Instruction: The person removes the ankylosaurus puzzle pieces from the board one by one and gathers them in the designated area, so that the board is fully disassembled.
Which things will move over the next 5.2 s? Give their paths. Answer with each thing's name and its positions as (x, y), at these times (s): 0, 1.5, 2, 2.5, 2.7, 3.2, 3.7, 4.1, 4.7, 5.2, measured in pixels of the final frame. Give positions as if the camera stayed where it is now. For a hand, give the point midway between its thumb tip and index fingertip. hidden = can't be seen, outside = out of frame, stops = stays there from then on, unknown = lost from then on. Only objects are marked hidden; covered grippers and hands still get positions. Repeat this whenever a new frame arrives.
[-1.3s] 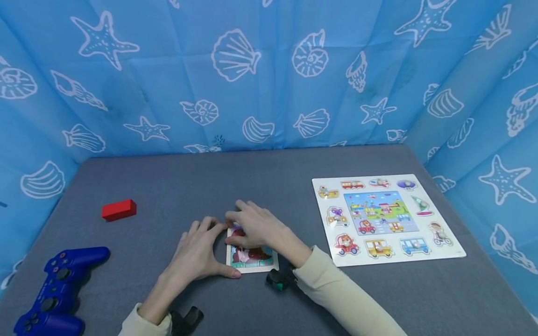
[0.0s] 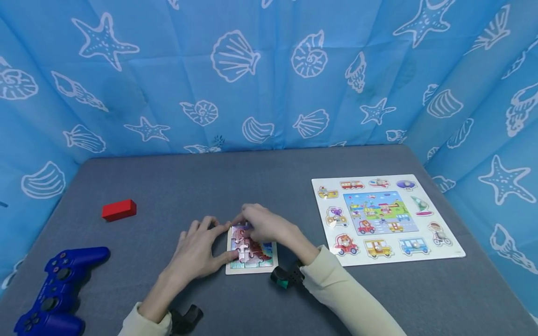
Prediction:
right hand: (242, 231) (241, 229) (239, 228) (237, 228) (237, 228) (238, 226) (237, 227) (237, 227) (235, 234) (227, 230)

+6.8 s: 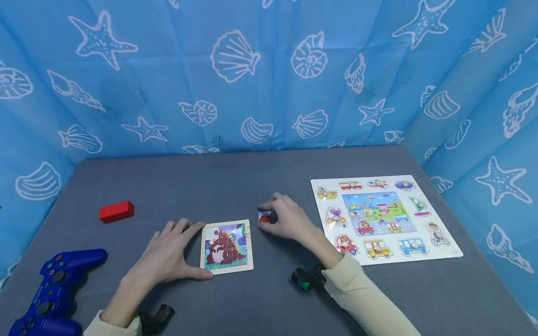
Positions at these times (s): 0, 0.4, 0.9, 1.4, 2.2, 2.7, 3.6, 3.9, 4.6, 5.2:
purple jigsaw piece with red dinosaur patch: (266, 217) (261, 220) (254, 218) stops
right hand: (264, 217) (260, 221) (254, 219) (253, 219) (243, 221) (221, 232) stops

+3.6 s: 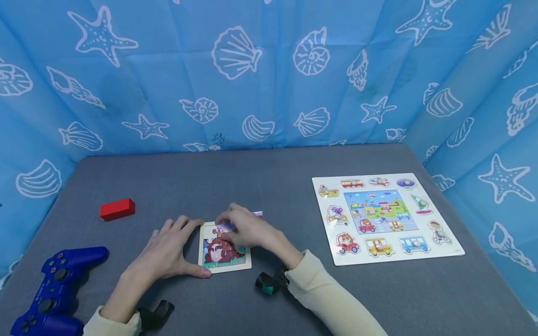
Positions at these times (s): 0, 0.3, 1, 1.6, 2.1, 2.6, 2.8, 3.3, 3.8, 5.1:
left hand: (214, 247) (214, 247) (214, 246) (215, 246) (216, 257) (217, 247) stops

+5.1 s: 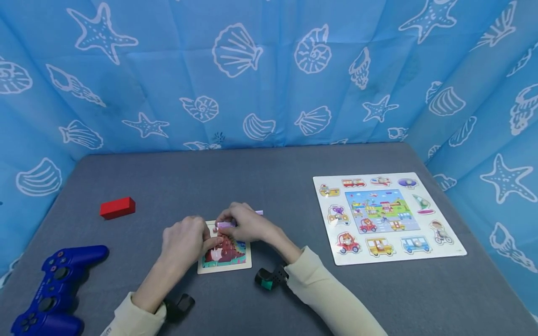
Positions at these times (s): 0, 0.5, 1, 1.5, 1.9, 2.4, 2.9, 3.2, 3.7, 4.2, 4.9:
purple jigsaw piece with dinosaur spikes: (224, 227) (225, 225) (227, 225) (224, 219) (254, 212) (275, 211) (273, 213) (274, 214) stops
right hand: (225, 228) (227, 226) (230, 225) (229, 222) (261, 215) (280, 211) (276, 214) (276, 215) (266, 210) (236, 231) (238, 231)

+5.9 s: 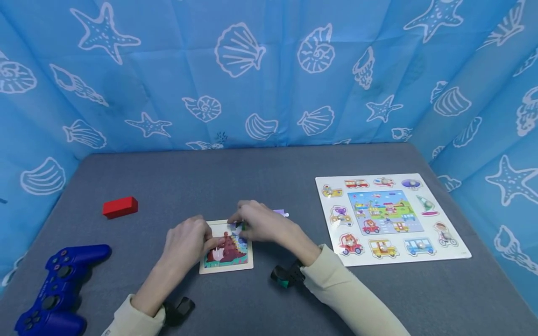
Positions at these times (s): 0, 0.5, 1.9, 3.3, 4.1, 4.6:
purple jigsaw piece with green foliage: (237, 228) (239, 227) (239, 228) (296, 214) stops
left hand: (220, 244) (220, 244) (226, 253) (220, 255) (219, 253) (216, 247)
right hand: (237, 229) (241, 229) (246, 228) (302, 214) (266, 224) (217, 247)

